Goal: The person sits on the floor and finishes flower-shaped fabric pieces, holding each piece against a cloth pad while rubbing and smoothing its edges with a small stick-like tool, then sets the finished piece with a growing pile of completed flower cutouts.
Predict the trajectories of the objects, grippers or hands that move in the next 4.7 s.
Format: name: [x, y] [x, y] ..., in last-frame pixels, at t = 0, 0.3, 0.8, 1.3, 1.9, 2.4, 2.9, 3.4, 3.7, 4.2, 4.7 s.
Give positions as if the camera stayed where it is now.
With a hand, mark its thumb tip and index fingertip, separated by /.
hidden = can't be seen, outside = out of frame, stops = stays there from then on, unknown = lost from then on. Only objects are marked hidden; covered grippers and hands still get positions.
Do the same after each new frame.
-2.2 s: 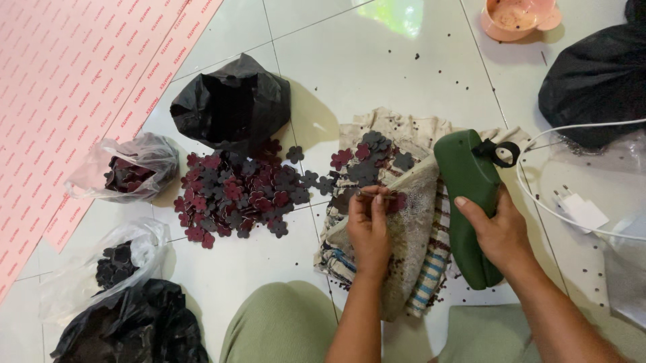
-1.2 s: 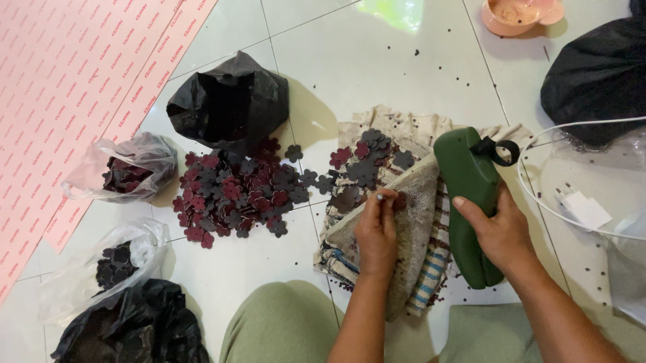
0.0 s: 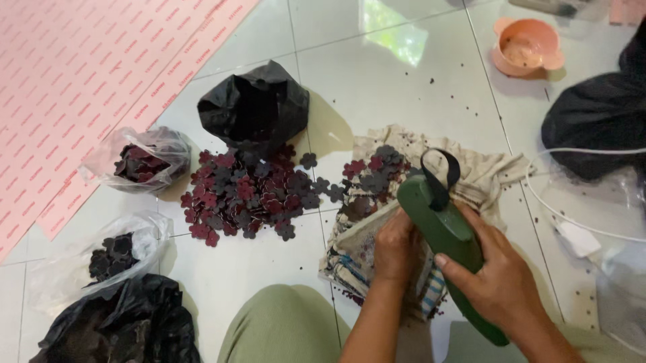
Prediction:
green plastic shoe last with black loop: [449, 247] [570, 312] [568, 266] [461, 256] [476, 231] [472, 229] [469, 227] stops
small metal punch stick: hidden hidden hidden [400, 201] [403, 210] [369, 187] [368, 186] [379, 201] [384, 210] [390, 211] hidden
left hand: [416, 225]/[420, 210] [413, 223]/[417, 209] [413, 217]/[418, 206] [403, 209]/[404, 202] [402, 217]/[399, 204] [374, 191]/[362, 180] [373, 192]/[369, 190] [385, 200]/[387, 195] [389, 211]/[390, 201] [393, 211]/[398, 205] [409, 218]/[411, 209]
right hand: [443, 261]/[468, 213] [471, 274]/[514, 217] [488, 274]/[525, 220] [447, 264]/[477, 219] [470, 227]/[488, 208] [463, 222]/[478, 205] [459, 222]/[475, 205] [457, 221]/[475, 201] [455, 221]/[473, 200] [452, 222]/[473, 200] [457, 246]/[488, 209]

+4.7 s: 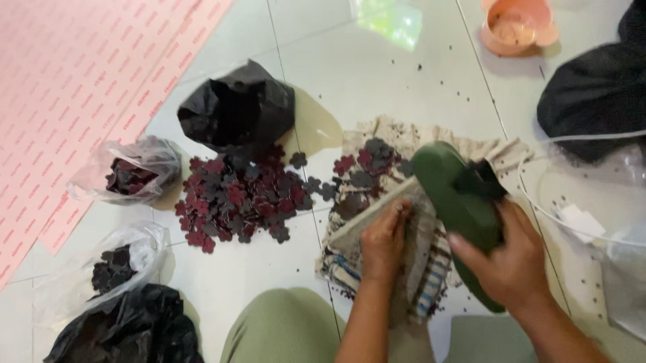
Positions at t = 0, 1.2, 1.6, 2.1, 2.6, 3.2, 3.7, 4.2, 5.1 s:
green plastic shoe last with black loop: [461, 217] [470, 244] [440, 244] [461, 247] [473, 221] [469, 221] [467, 221] [465, 219] [462, 217]
small metal punch stick: hidden hidden hidden [384, 200] [403, 207] [360, 174] [357, 176] [345, 172] [371, 204]
left hand: [405, 212]/[406, 202] [412, 216]/[415, 203] [411, 225]/[413, 209] [378, 202]/[383, 194] [405, 210]/[399, 203] [369, 188]/[358, 172] [370, 188]/[356, 175] [354, 180]/[348, 172] [375, 204]/[371, 190]
right hand: [454, 238]/[485, 199] [473, 261]/[497, 211] [439, 253]/[456, 200] [448, 259]/[462, 207] [463, 217]/[485, 178] [456, 220]/[484, 175] [453, 220]/[480, 174] stops

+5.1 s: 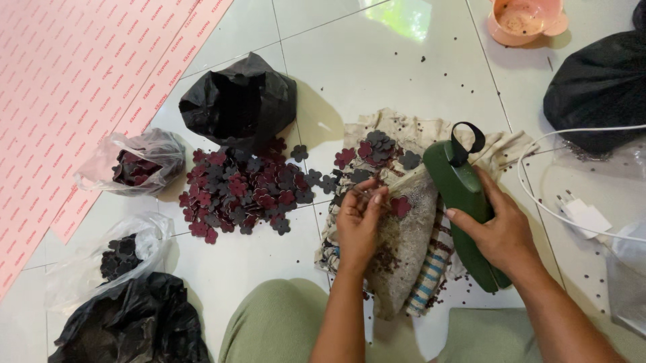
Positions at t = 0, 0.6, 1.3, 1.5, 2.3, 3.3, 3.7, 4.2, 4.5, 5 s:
green plastic shoe last with black loop: [463, 212] [462, 213] [462, 212] [511, 224] [459, 235] [445, 245] [456, 254] [482, 206] stops
small metal punch stick: [372, 198] [373, 198] hidden hidden hidden hidden [384, 187] [401, 209] [325, 202] [360, 171]
left hand: [376, 198]/[373, 184] [386, 201]/[384, 198] [403, 207]/[403, 195] [408, 206]/[406, 192] [412, 209]/[413, 196] [411, 214]/[412, 203] [381, 192]/[388, 182] [405, 211]/[398, 195] [334, 192]/[328, 192] [371, 177]/[362, 173]
right hand: [450, 214]/[480, 166] [449, 217]/[479, 166] [458, 227]/[488, 174] [484, 275]/[518, 207] [457, 260]/[484, 199] [438, 246]/[465, 199] [446, 257]/[469, 213] [476, 197]/[491, 181] stops

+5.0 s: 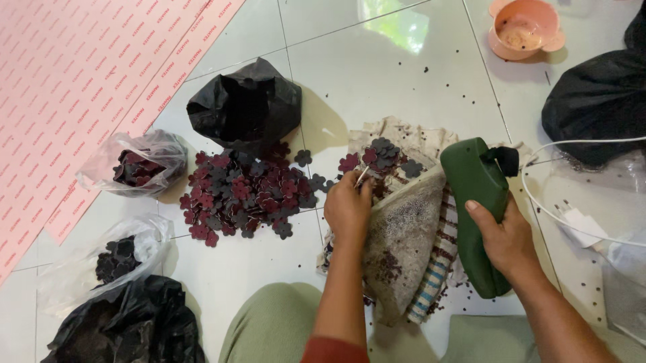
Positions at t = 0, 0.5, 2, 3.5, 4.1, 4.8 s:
green plastic shoe last with black loop: [477, 214] [473, 211] [478, 219] [483, 245] [462, 256] [471, 217]
small metal punch stick: [361, 176] [396, 217] hidden hidden [384, 197] [344, 196]
left hand: [372, 183]/[363, 179] [402, 219]/[396, 217] [406, 211]/[405, 198] [410, 217]/[414, 205] [383, 203]/[389, 193] [347, 204]/[339, 193]
right hand: [472, 205]/[487, 188] [468, 204]/[481, 187] [474, 242]/[495, 208] [439, 258]/[464, 206] [449, 262]/[472, 222] [460, 213]/[482, 193]

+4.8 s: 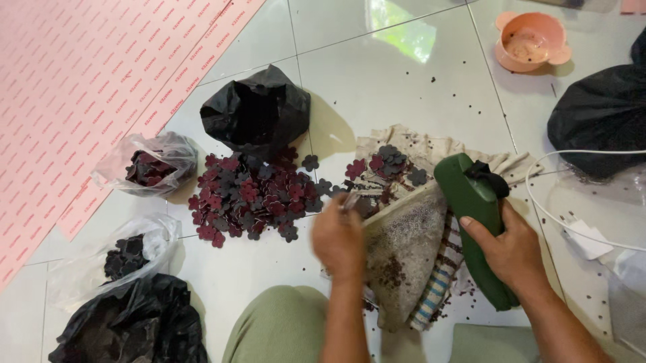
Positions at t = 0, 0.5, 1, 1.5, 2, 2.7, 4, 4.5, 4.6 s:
green plastic shoe last with black loop: [475, 226] [471, 228] [467, 224] [464, 222] [462, 220] [460, 221] [454, 251] [481, 255] [454, 256]
small metal punch stick: [349, 201] [351, 166] [347, 170] [392, 207] [383, 213] [391, 217] hidden hidden hidden
maroon flower cutout: [356, 168] [356, 168] [381, 193] [409, 223] [409, 224] [409, 224] hidden hidden hidden
left hand: [352, 209]/[344, 198] [361, 167]/[349, 160] [363, 168]/[354, 169] [402, 214]/[388, 207] [390, 213]/[392, 205] [403, 220]/[406, 213] [424, 233]/[426, 221] [423, 227]/[424, 211] [420, 230]/[424, 215]
right hand: [465, 221]/[487, 202] [461, 223]/[484, 205] [456, 221]/[477, 203] [451, 220]/[473, 205] [450, 220]/[473, 198] [449, 224]/[475, 201] [450, 274]/[473, 218] [443, 270]/[463, 213] [452, 265]/[472, 216]

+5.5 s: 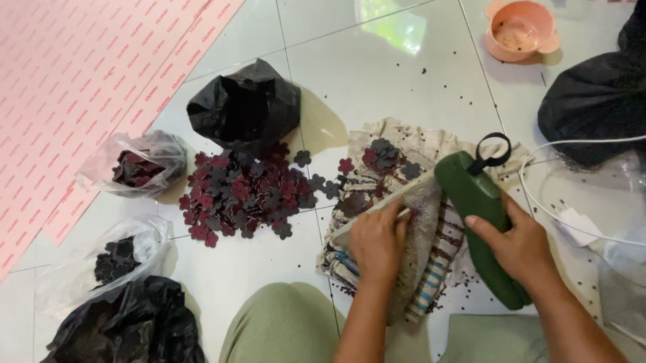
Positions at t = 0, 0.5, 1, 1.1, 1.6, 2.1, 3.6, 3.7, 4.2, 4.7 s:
green plastic shoe last with black loop: [479, 224] [480, 220] [474, 219] [473, 218] [470, 218] [469, 217] [445, 246] [495, 238] [458, 242] [455, 240]
small metal punch stick: [403, 213] [296, 186] [329, 161] [346, 178] [376, 192] [378, 207] hidden hidden hidden hidden
maroon flower cutout: [346, 165] [346, 165] [344, 163] [354, 178] [399, 213] [399, 213] hidden hidden hidden hidden
left hand: [403, 218]/[398, 203] [310, 182]/[299, 177] [341, 164]/[336, 164] [361, 177]/[356, 174] [386, 195]/[379, 189] [375, 200]/[377, 188] [411, 220]/[413, 207] [414, 214]/[415, 196] [413, 214]/[421, 197] [409, 208]/[410, 193]
right hand: [473, 223]/[492, 193] [473, 218]/[495, 181] [466, 219]/[491, 180] [463, 217]/[487, 177] [461, 219]/[488, 176] [458, 220]/[487, 173] [445, 264]/[467, 212] [475, 272]/[509, 202] [460, 264]/[489, 206] [450, 246]/[475, 196]

